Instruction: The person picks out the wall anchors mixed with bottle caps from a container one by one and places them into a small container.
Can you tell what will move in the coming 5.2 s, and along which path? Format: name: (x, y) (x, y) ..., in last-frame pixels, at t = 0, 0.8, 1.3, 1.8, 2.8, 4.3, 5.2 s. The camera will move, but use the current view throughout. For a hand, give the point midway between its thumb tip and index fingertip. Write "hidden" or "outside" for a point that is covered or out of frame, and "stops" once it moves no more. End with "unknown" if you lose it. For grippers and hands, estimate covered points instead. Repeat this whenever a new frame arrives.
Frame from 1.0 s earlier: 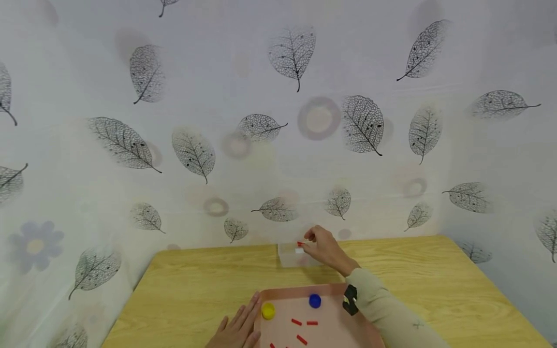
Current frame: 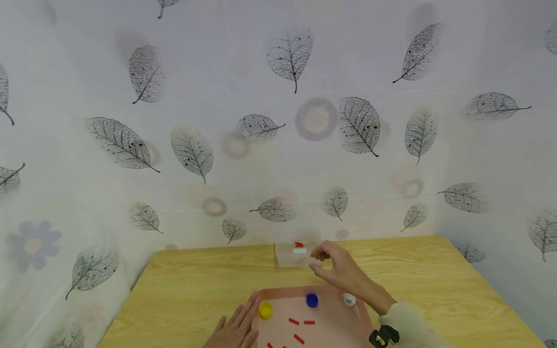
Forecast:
red wall anchor: (309, 322) (309, 322) (309, 322) (309, 322) (310, 323) (318, 276) (314, 246)
right hand: (310, 262) (314, 297) (313, 312) (312, 322) (314, 324) (324, 281) (318, 251)

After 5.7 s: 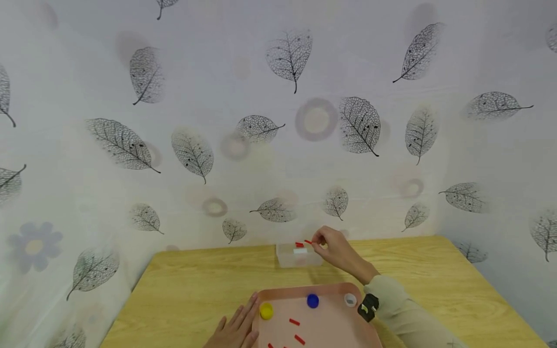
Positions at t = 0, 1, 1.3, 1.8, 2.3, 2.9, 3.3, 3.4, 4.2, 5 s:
red wall anchor: (309, 242) (297, 243) (297, 243) (293, 250) (287, 248) stops
right hand: (312, 245) (300, 245) (300, 245) (300, 245) (306, 247) (312, 266) (316, 281) (316, 286) (303, 322) (301, 344)

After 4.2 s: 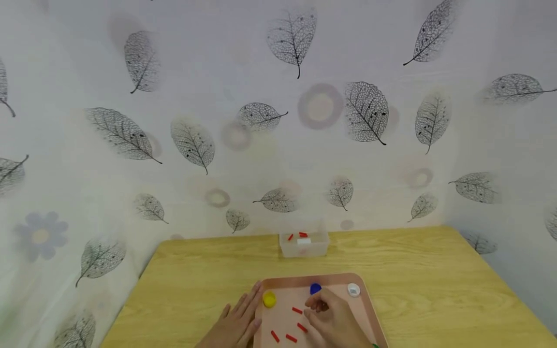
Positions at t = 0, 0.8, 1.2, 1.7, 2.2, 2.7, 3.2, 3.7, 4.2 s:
red wall anchor: (302, 328) (301, 327) (300, 331) (300, 329) (305, 313) (313, 303) (318, 280) (316, 260) (310, 243)
right hand: (305, 311) (303, 333) (304, 334) (305, 335) (309, 319) (318, 307) (323, 286) (323, 265) (314, 247)

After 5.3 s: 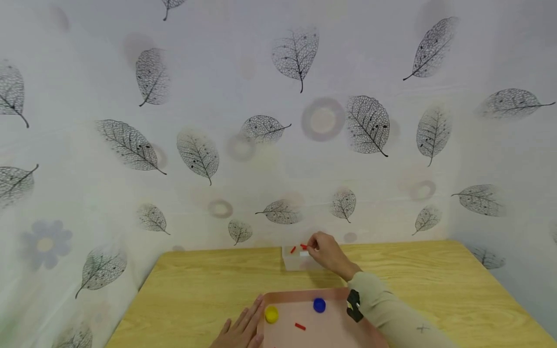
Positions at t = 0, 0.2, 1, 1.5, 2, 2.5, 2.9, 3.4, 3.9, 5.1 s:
right hand: (308, 248) (308, 249) (308, 248) (311, 260) (314, 277) (318, 294) (307, 305) (305, 318) (304, 332) (302, 332)

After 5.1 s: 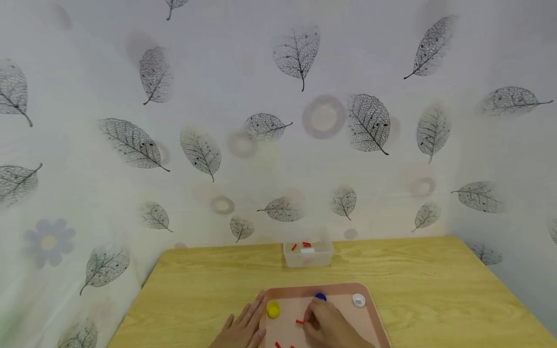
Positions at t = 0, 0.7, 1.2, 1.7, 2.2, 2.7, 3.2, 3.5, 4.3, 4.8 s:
red wall anchor: (300, 322) (309, 306) (315, 287) (315, 266) (312, 247) stops
right hand: (304, 326) (314, 311) (320, 292) (321, 270) (317, 251) (315, 247) (313, 246) (312, 247) (313, 246) (317, 257)

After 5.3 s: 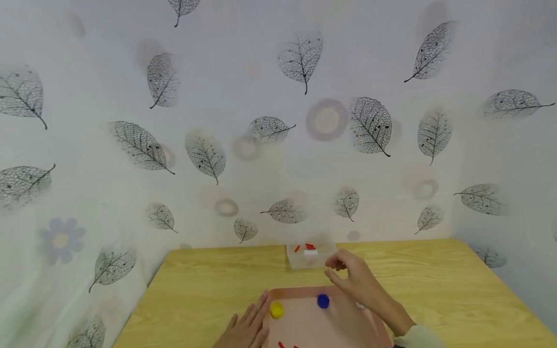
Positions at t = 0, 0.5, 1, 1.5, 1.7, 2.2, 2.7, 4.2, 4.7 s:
red wall anchor: (295, 347) (295, 347) (295, 347) (295, 347) (295, 347) (295, 347) outside (298, 334) (303, 312)
right hand: (326, 270) (323, 288) (312, 309) (304, 331) (302, 336) outside outside (300, 338) (308, 316)

